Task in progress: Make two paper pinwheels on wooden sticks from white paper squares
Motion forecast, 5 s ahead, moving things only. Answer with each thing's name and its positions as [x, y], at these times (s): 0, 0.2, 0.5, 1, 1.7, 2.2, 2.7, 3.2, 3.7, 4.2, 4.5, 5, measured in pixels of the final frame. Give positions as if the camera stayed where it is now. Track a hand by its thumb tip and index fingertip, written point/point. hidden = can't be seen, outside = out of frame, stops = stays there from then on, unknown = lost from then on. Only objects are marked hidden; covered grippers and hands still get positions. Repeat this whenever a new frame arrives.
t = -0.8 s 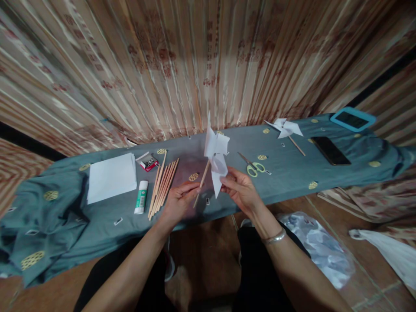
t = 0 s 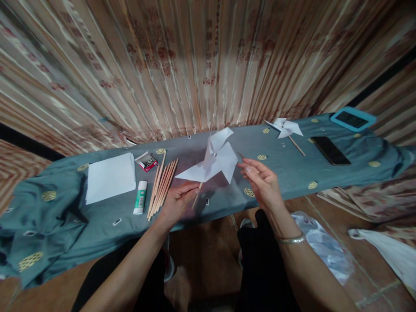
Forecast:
white paper pinwheel on a wooden stick: [214, 159] [217, 161] [213, 160] [208, 155] [215, 161] [211, 157] [218, 161] [214, 155] [210, 143] [238, 118] [247, 103] [283, 116]
left hand: [201, 190]/[204, 186] [204, 191]/[206, 188] [203, 191]/[205, 187] [200, 188]/[200, 187] [203, 192]/[205, 189] [202, 188]/[203, 185] [205, 192]/[207, 189] [204, 187]/[205, 186] [209, 181]/[209, 177] [212, 179]/[210, 170] [211, 180]/[209, 171] [206, 183]/[206, 176]
right hand: [244, 168]/[244, 162] [234, 173]/[234, 165] [223, 181]/[222, 172] [231, 179]/[230, 179] [226, 177]/[228, 169] [223, 200]/[217, 198] [238, 177]/[241, 165] [201, 210]/[202, 192] [203, 199]/[202, 200] [229, 169]/[228, 170] [249, 150]/[249, 153] [295, 151]/[297, 151]

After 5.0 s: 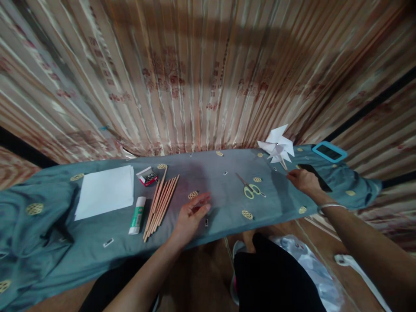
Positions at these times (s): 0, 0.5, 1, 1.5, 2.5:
white paper pinwheel on a wooden stick: [277, 146] [275, 152] [273, 153] [272, 157] [272, 157]
left hand: [212, 205]/[209, 196] [210, 206]/[209, 198] [210, 206]/[209, 199] [214, 218]/[215, 208] [188, 210]/[190, 192]
right hand: [287, 176]/[288, 176] [286, 176]/[288, 176] [285, 175]/[288, 176] [288, 180]/[290, 179] [134, 198]/[131, 199]

